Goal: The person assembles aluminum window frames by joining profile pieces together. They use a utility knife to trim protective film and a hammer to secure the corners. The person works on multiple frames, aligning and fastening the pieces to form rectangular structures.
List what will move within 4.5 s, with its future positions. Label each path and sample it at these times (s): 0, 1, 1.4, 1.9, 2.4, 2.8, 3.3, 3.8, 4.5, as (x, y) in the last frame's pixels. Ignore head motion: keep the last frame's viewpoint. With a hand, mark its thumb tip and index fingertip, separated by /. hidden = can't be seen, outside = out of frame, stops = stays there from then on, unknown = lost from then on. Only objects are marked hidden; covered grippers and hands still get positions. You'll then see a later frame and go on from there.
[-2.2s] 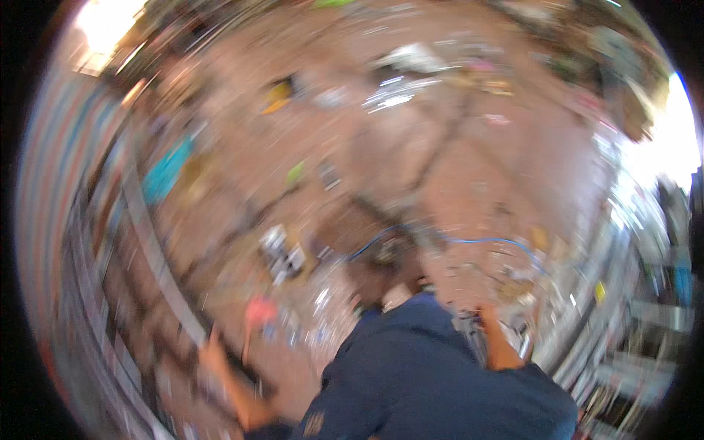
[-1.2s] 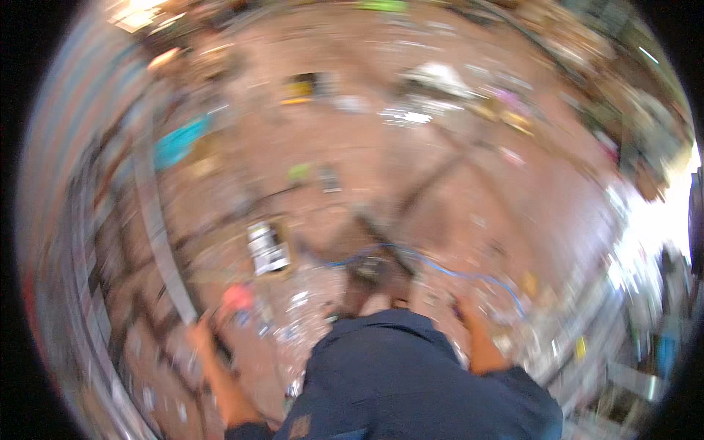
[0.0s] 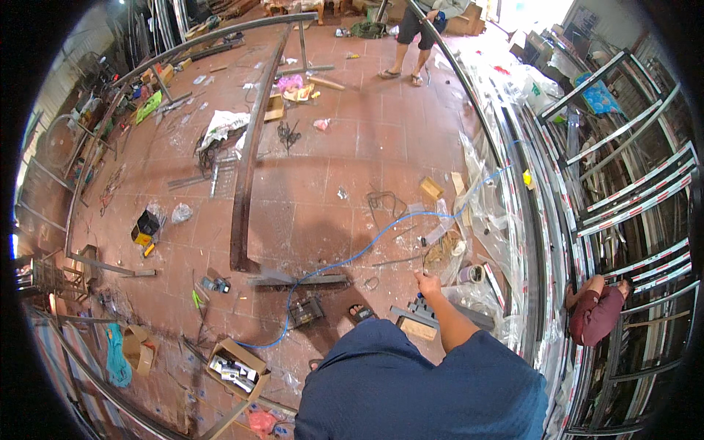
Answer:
shorter aluminum frame profile with white film: (104, 387) (85, 382) (86, 375) (90, 374) (112, 399) (127, 411) outside outside outside
long aluminum frame profile with white film: (456, 68) (456, 68) (461, 66) (436, 81) (369, 112) (292, 158) (231, 294) (219, 366) (259, 425)
blue-handled hex key: hidden (448, 260) (443, 251) (437, 241) (431, 231) (367, 255) (288, 427) outside (198, 413)
right hand: (416, 272)/(418, 283) (454, 235)/(453, 245) (498, 153)/(502, 157) (483, 193)/(504, 178) (410, 219)/(427, 202) (338, 243)/(348, 246) (251, 421)/(265, 423) outside (184, 423)/(195, 424)

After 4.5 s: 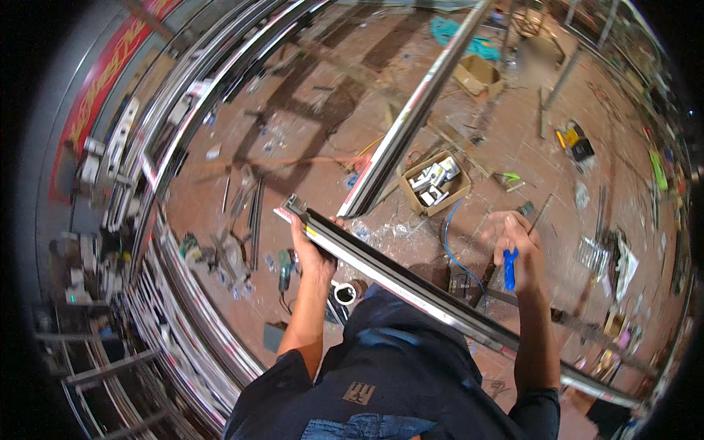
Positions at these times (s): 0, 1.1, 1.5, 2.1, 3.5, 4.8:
shorter aluminum frame profile with white film: (418, 104) (334, 102) (337, 103) (341, 107) (327, 134) (364, 128)
long aluminum frame profile with white film: (462, 317) (415, 280) (417, 277) (417, 271) (423, 271) (426, 264)
blue-handled hex key: (514, 258) (348, 182) (349, 185) (351, 189) (349, 188) (382, 137)
left hand: (292, 218)/(321, 218) (312, 217)/(328, 215) (310, 212)/(329, 209) (308, 209)/(330, 206) (305, 205)/(329, 199) (296, 198)/(328, 189)
right hand: (507, 220)/(491, 221) (331, 160)/(341, 170) (333, 162)/(341, 173) (334, 164)/(338, 175) (333, 159)/(336, 172) (359, 109)/(368, 117)

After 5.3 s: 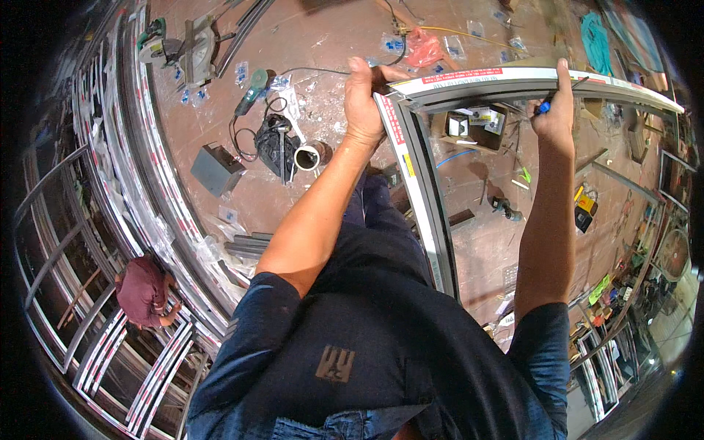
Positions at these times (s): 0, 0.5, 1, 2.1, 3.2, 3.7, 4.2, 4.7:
shorter aluminum frame profile with white film: (539, 81) (552, 93) (542, 95) (555, 85) (590, 124) (508, 374) stops
long aluminum frame profile with white film: (442, 269) (456, 269) (449, 281) (479, 240) (470, 282) (475, 326) stops
blue-handled hex key: (548, 106) (553, 110) (544, 114) (552, 109) (526, 266) (395, 281) (362, 327) (398, 233)
left hand: (346, 58)/(408, 81) (386, 58)/(422, 90) (315, 75)/(362, 84) (444, 75)/(439, 104) (372, 41)/(386, 67) (365, 279)/(385, 268) (355, 333)/(363, 322) (390, 236)/(391, 226)
right hand: (563, 60)/(549, 70) (568, 70)/(552, 70) (571, 74)/(552, 71) (576, 69)/(555, 76) (546, 257)/(531, 242) (411, 298)/(413, 294) (363, 333)/(355, 324) (259, 293)/(256, 288)

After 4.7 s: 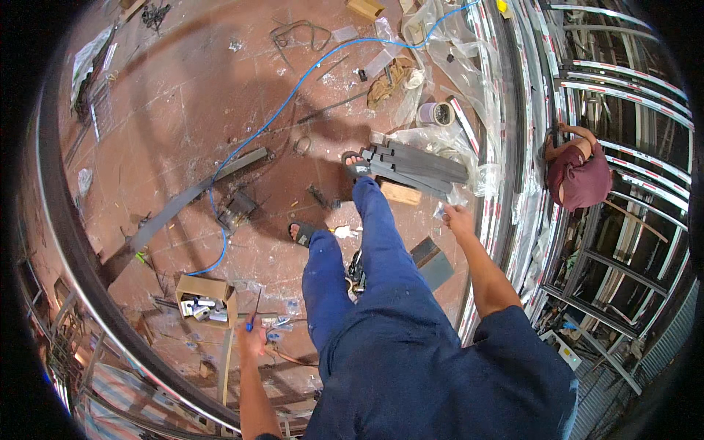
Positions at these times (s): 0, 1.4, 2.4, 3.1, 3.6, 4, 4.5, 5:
shorter aluminum frame profile with white film: (137, 423) (137, 423) (137, 423) (137, 423) (137, 423) (137, 423) (173, 398) (149, 381)
long aluminum frame profile with white film: (66, 236) (66, 236) (66, 236) (66, 236) (66, 236) (66, 236) outside (266, 435)
blue-handled hex key: (253, 316) (345, 274) (376, 261) (299, 439) outside outside (293, 435) (277, 429)
left hand: (260, 318)/(260, 317) (349, 263)/(349, 273) (378, 253)/(377, 251) outside outside outside (293, 437)/(290, 434) (276, 430)/(273, 429)
right hand: (446, 206)/(446, 211) (439, 125)/(438, 124) (412, 150)/(409, 152) (251, 419)/(261, 415) outside outside (274, 433)/(266, 439) (270, 430)/(243, 436)

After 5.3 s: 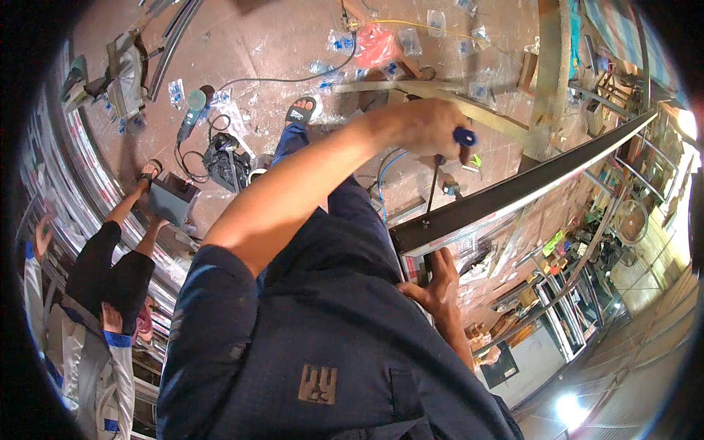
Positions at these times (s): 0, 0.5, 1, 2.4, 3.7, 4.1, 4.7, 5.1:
long aluminum frame profile with white film: (416, 273) (393, 259) (411, 266) (421, 276) (434, 318) (433, 307) (434, 303) (437, 302)
blue-handled hex key: (442, 159) (453, 164) (444, 158) (405, 180) (424, 170) (411, 167) (399, 164) (397, 179)
left hand: (454, 157)/(462, 158) (470, 150)/(480, 149) (458, 146)/(465, 145) (380, 131)/(405, 141) (434, 183)/(434, 159) (423, 116)/(382, 93) (427, 126)/(395, 137) (414, 144)/(396, 131)
right hand: (392, 289)/(426, 245) (398, 273)/(418, 239) (475, 230)/(444, 213) (499, 214)/(502, 217) (420, 214)/(437, 212) (416, 210)/(433, 206) (413, 213)/(423, 212) (416, 218)/(421, 217)

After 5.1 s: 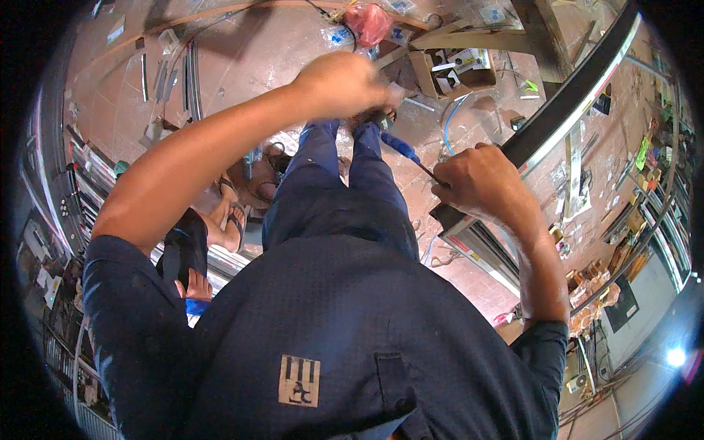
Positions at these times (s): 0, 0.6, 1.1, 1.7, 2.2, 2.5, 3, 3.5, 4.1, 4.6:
shorter aluminum frame profile with white film: (556, 115) (553, 121) (551, 121) (554, 127) (536, 142) (532, 146) (527, 133) (528, 105) (543, 81) (556, 72)
long aluminum frame profile with white film: (500, 264) (498, 263) (496, 262) (514, 269) (519, 280) (523, 277) (518, 271) (510, 274) (517, 292) (470, 243)
blue-handled hex key: (409, 154) (400, 162) (398, 157) (408, 174) (413, 153) (412, 154) (460, 147) (378, 112) (392, 122) (404, 101)
left hand: (396, 120)/(385, 112) (377, 111)/(354, 125) (379, 124)/(382, 105) (405, 188)/(429, 132) (395, 148)/(418, 143) (400, 170)/(436, 129) (507, 108)/(466, 90) (412, 77)/(374, 100) (357, 78)/(381, 98) (346, 50)/(384, 60)
right hand: (441, 186)/(450, 182) (445, 191)/(451, 188) (443, 189)/(451, 188) (520, 170)/(519, 172) (480, 214)/(491, 205) (465, 226)/(488, 203) (443, 237)/(470, 206) (439, 221)/(462, 188) (440, 217)/(465, 187) (460, 200)/(484, 186)

